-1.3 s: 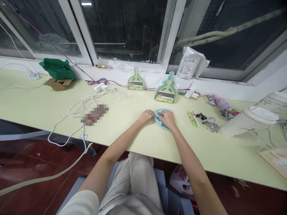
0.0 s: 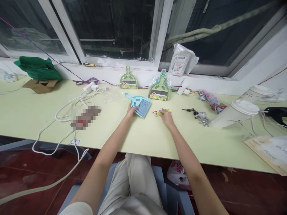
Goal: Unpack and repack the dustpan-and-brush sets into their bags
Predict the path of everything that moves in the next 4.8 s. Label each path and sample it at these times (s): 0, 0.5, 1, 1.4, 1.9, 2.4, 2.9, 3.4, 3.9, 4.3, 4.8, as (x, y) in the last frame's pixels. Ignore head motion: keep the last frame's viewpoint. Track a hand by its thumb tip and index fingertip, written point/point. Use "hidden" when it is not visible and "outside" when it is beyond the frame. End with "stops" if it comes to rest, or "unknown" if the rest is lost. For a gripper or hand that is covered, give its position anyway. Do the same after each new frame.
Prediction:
light blue dustpan: (140, 105) (142, 107) (146, 108) (148, 108) (151, 108) (149, 110) (150, 112) (148, 110) (151, 104) (152, 103) (154, 101)
light blue hand brush: (141, 106) (142, 108) (145, 107) (147, 106) (150, 106) (148, 109) (149, 111) (146, 107) (149, 101) (150, 100) (152, 98)
yellow-green label card: (161, 112) (160, 110) (150, 109) (150, 110) (154, 110) (152, 111) (154, 113) (150, 111) (154, 106) (154, 106) (157, 105)
clear plastic bag: (113, 96) (113, 96) (113, 96) (113, 96) (112, 99) (125, 107) (125, 106) (133, 103) (132, 95) (138, 97) (146, 96)
left hand: (138, 107)/(135, 103) (140, 108)/(137, 104) (145, 111)/(141, 106) (146, 113)/(144, 105) (124, 104)/(122, 101) (134, 111)/(130, 109) (128, 108)/(129, 110) (141, 109)/(141, 108) (137, 99)/(132, 97) (146, 104)/(143, 99) (148, 104)/(148, 102)
right hand: (160, 114)/(159, 112) (159, 112)/(158, 111) (147, 115)/(146, 111) (152, 111)/(154, 108) (155, 111)/(158, 109) (154, 112)/(156, 110) (156, 113)/(157, 111) (151, 112)/(153, 109) (156, 109)/(157, 105) (157, 108)/(157, 106) (158, 107)/(159, 106)

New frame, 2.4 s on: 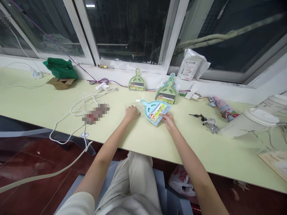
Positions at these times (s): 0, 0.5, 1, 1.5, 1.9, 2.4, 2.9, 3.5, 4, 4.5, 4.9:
light blue dustpan: (155, 111) (156, 114) (154, 111) (157, 105) (158, 104) (161, 103) (161, 100) (165, 99) (163, 102) (158, 102) (153, 105)
light blue hand brush: (154, 110) (155, 112) (153, 108) (155, 102) (157, 101) (159, 100) (160, 98) (164, 96) (162, 99) (156, 100) (152, 103)
yellow-green label card: (158, 112) (160, 114) (156, 112) (160, 107) (161, 107) (163, 106) (162, 105) (166, 103) (164, 105) (158, 106) (152, 108)
clear plastic bag: (133, 106) (133, 105) (141, 103) (140, 95) (146, 98) (153, 96) (158, 96) (162, 96) (160, 102) (157, 103) (152, 105)
left hand: (140, 112)/(137, 109) (135, 108)/(135, 110) (147, 110)/(147, 108) (144, 100)/(140, 97) (153, 104)/(150, 100) (155, 106)/(154, 103) (154, 106)/(151, 102) (158, 109)/(160, 107) (161, 114)/(162, 111) (150, 108)/(149, 105) (144, 107)/(146, 105)
right hand: (160, 114)/(162, 112) (162, 115)/(163, 112) (157, 113)/(159, 110) (162, 110)/(164, 107) (163, 110)/(164, 107) (164, 109)/(166, 108) (162, 108)/(162, 108) (165, 107)/(166, 106) (164, 108)/(167, 107) (162, 109)/(160, 113) (166, 112)/(161, 109)

